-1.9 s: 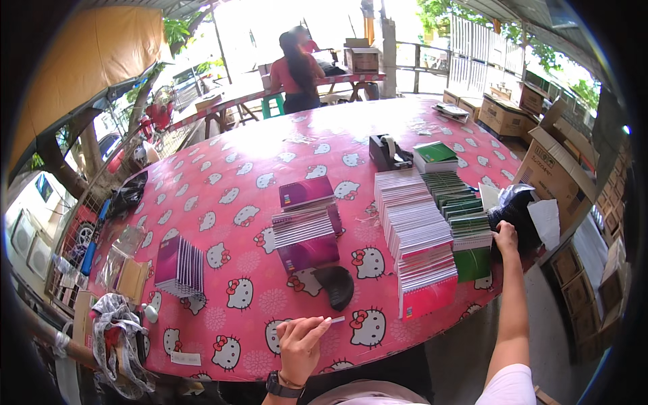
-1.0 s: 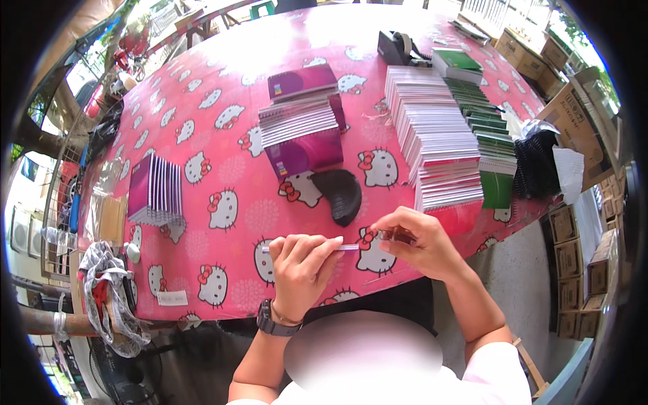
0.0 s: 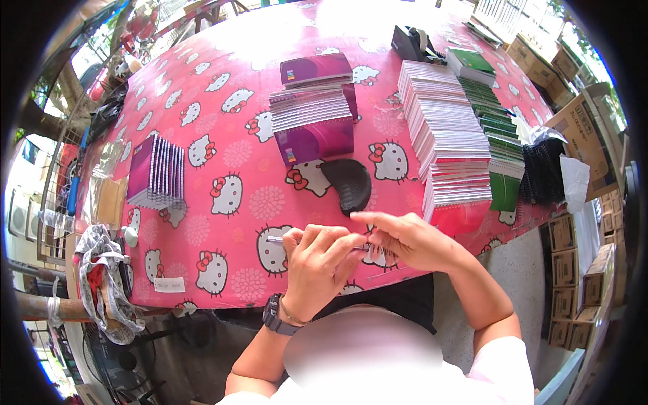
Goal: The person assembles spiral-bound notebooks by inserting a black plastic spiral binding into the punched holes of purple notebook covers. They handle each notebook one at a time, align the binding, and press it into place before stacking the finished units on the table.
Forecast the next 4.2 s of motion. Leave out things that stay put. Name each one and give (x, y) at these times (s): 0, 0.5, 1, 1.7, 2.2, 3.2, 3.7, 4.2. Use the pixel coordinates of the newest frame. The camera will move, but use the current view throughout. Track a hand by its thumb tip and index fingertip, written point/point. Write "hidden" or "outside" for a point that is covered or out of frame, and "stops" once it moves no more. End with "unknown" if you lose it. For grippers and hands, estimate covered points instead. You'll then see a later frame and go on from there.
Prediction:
black curved rubber pad: (350, 183) (326, 184) (371, 199) (367, 223) (361, 207) (364, 202) stops
blue-handled pliers: hidden hidden hidden hidden hidden (457, 122) (465, 121) (368, 272)
purple notebook: (318, 244) (317, 248) (314, 251) (318, 253) (321, 259) (307, 246) stops
black spiral coil: (385, 252) (390, 263) (394, 262) (390, 265) (394, 271) (389, 236) stops
left hand: (361, 255)/(361, 237) (365, 262)/(361, 245) (344, 266)/(332, 251) (353, 268)/(342, 250) (353, 272)/(355, 259) (342, 248)/(341, 234) (346, 239)/(339, 230) (343, 241)/(339, 231)
right hand: (373, 246)/(356, 220) (340, 217)/(338, 170) (380, 203)/(367, 199) (374, 241)/(364, 210) (357, 234)/(361, 186) (474, 147)/(480, 135) (469, 131)/(458, 129) (391, 267)/(342, 287)

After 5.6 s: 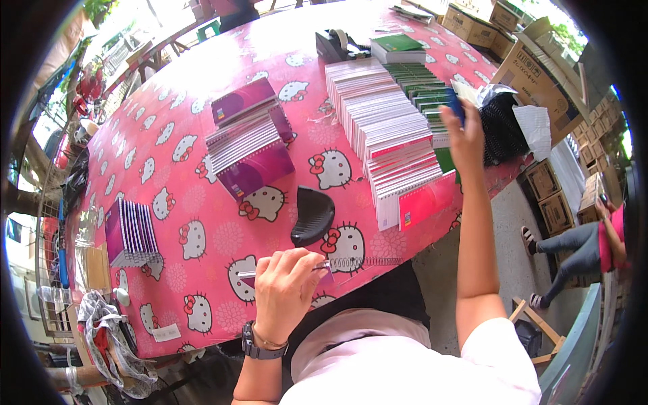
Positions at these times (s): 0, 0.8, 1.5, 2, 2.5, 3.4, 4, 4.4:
black curved rubber pad: (313, 216) (313, 216) (313, 216) (307, 229) (319, 277) (293, 283) (283, 261) (275, 273)
blue-handled pliers: (455, 105) (398, 98) stops
purple notebook: (288, 271) (279, 282) (277, 294) (284, 296) (272, 295) (271, 292) (273, 288) (281, 293)
black spiral coil: (358, 262) (355, 254) (324, 284) hidden hidden (323, 292) (287, 288) (287, 296)
left hand: (323, 269)/(319, 259) (310, 279)/(302, 268) (302, 292)/(297, 284) (311, 294)/(305, 286) (293, 301)/(276, 292) (288, 296)/(253, 264) (256, 293)/(242, 279) (258, 292)/(242, 275)
right hand: (443, 107)/(453, 98) (365, 266)/(367, 239) (309, 293)/(313, 276) (320, 250)/(311, 206) (333, 293)/(308, 272) (303, 289)/(286, 282) (282, 276)/(279, 257) (273, 288)/(271, 267)

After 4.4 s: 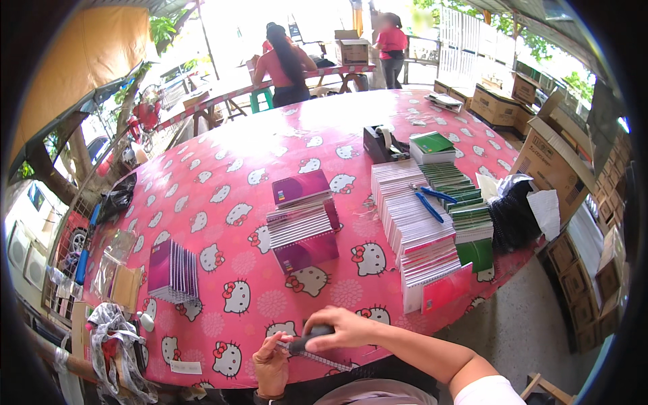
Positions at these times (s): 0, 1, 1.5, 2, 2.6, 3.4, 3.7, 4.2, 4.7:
black curved rubber pad: (312, 338) (339, 296) stops
purple notebook: (312, 355) (309, 338) (310, 345) (152, 245) (154, 266) stops
purple notebook: (306, 252) (306, 252) (306, 252) (306, 252) (299, 250) (283, 326) (283, 345) (317, 339) (316, 340)
black spiral coil: (318, 358) (321, 332) (306, 324) (164, 249) (163, 260) stops
left hand: (291, 351)/(280, 335) (307, 337)/(304, 330) (301, 326)/(296, 319) (126, 257)/(124, 262) (149, 282)/(136, 278) (275, 335)/(257, 325) (278, 348)/(250, 332) (325, 343)/(332, 332) (325, 342)/(332, 331)
right hand: (309, 349)/(306, 333) (307, 340)/(315, 325) (305, 340)/(304, 316) (346, 327)/(345, 306) (306, 235)/(304, 226) (303, 323)/(305, 316) (304, 335)/(301, 328) (434, 285)/(434, 267) (503, 220)/(509, 215)

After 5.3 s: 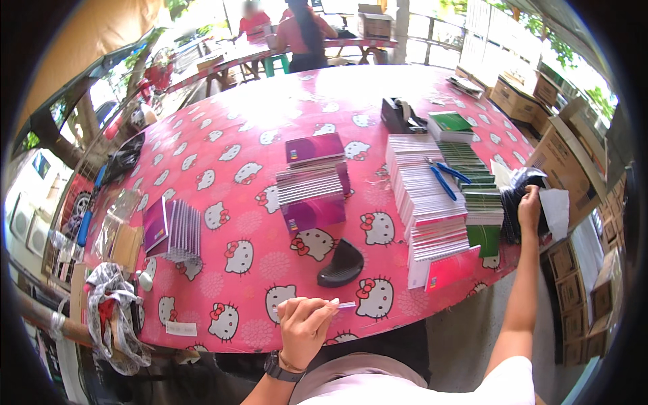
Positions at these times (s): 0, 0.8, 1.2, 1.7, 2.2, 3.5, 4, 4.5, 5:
black curved rubber pad: (342, 264) (342, 264) (342, 264) (342, 264) (334, 269) (331, 305) (318, 294) (314, 275) (320, 263)
purple notebook: (316, 307) (303, 306) (303, 307) (305, 310) (307, 317) (294, 309) (306, 317) (311, 309) (312, 302)
black spiral coil: hidden (369, 292) (368, 294) (365, 303) hidden (347, 317) (320, 321) (315, 309) (310, 294)
left hand: (334, 312)/(334, 305) (325, 309)/(326, 297) (325, 311)/(324, 300) (333, 316)/(327, 303) (345, 323)/(339, 312) (292, 311)/(258, 285) (280, 313)/(272, 297) (280, 309)/(274, 294) (303, 301)/(300, 290)
right hand: (528, 194)/(528, 186) (352, 302)/(345, 291) (352, 302)/(347, 295) (348, 307)/(335, 279) (337, 294)/(332, 256) (342, 312)/(323, 302) (321, 309)/(313, 295) (310, 298)/(313, 273) (313, 301)/(311, 288)

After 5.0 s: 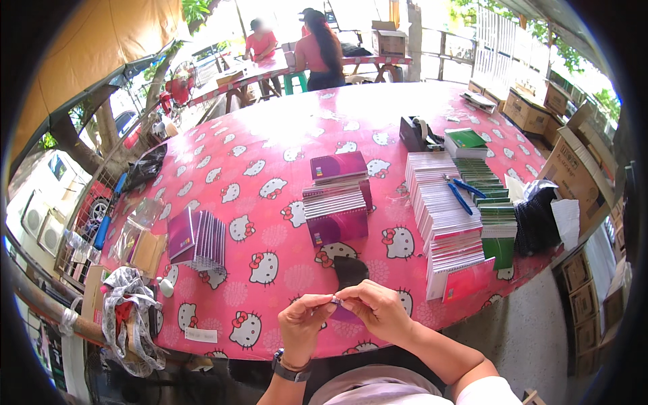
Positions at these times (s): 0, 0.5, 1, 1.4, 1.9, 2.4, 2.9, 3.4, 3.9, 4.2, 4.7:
purple notebook: (339, 309) (334, 310) (334, 323) (308, 300) (190, 229) (192, 232) (198, 234) (196, 232) (195, 233) (195, 230) (185, 232)
black spiral coil: (337, 301) (340, 308) (323, 313) (307, 288) (243, 253) (206, 230) (214, 233) (213, 233) (211, 231) (212, 229) (199, 230)
left hand: (330, 308)/(328, 297) (330, 314)/(328, 304) (333, 313)/(325, 307) (270, 285)/(272, 282) (196, 204)/(187, 194) (170, 243)/(172, 235) (169, 248)/(177, 238) (173, 247)/(182, 237) (170, 252)/(182, 239) (169, 253)/(178, 238) (164, 262)/(176, 250)
right hand: (341, 307)/(339, 295) (330, 320)/(337, 303) (333, 313)/(334, 304) (330, 312)/(328, 274) (359, 294)/(356, 286) (202, 206)/(211, 193) (203, 197)/(202, 203) (203, 201)/(201, 205) (210, 200)/(205, 207) (214, 194)/(213, 194) (254, 301)/(250, 298)

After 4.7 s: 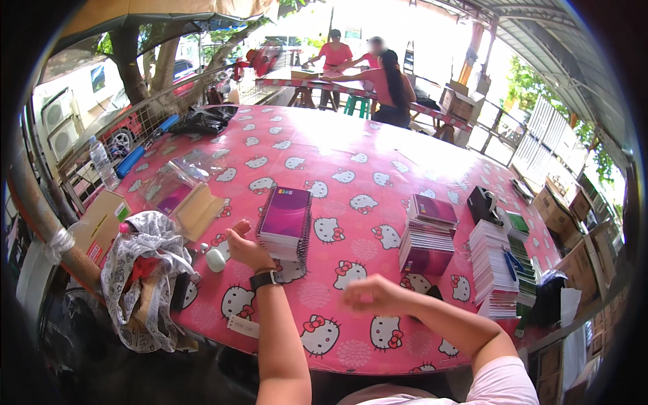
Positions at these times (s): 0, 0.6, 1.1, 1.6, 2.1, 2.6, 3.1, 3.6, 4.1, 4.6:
black curved rubber pad: (433, 295) (433, 295) (433, 295) (433, 295) (433, 295) (433, 295) (433, 295) (446, 302) (451, 298) (451, 298)
purple notebook: (426, 260) (426, 260) (426, 260) (426, 260) (426, 260) (426, 260) (426, 260) (420, 254) (420, 325) (419, 334)
left hand: (226, 229)/(243, 221) (227, 229)/(227, 220) (323, 306)/(323, 300) (322, 344)/(325, 336) (313, 346)/(309, 338) (326, 339)/(320, 326) (415, 328)/(419, 310) (437, 319)/(447, 304) (404, 327)/(405, 316) (413, 338)/(431, 327)
right hand: (349, 308)/(343, 304) (393, 388)/(389, 380) (395, 348)/(401, 341) (389, 381)/(394, 372) (379, 379)/(379, 370) (363, 385)/(361, 373) (466, 352)/(462, 350) (425, 246)/(427, 239) (445, 327)/(447, 321) (477, 313)/(478, 308)

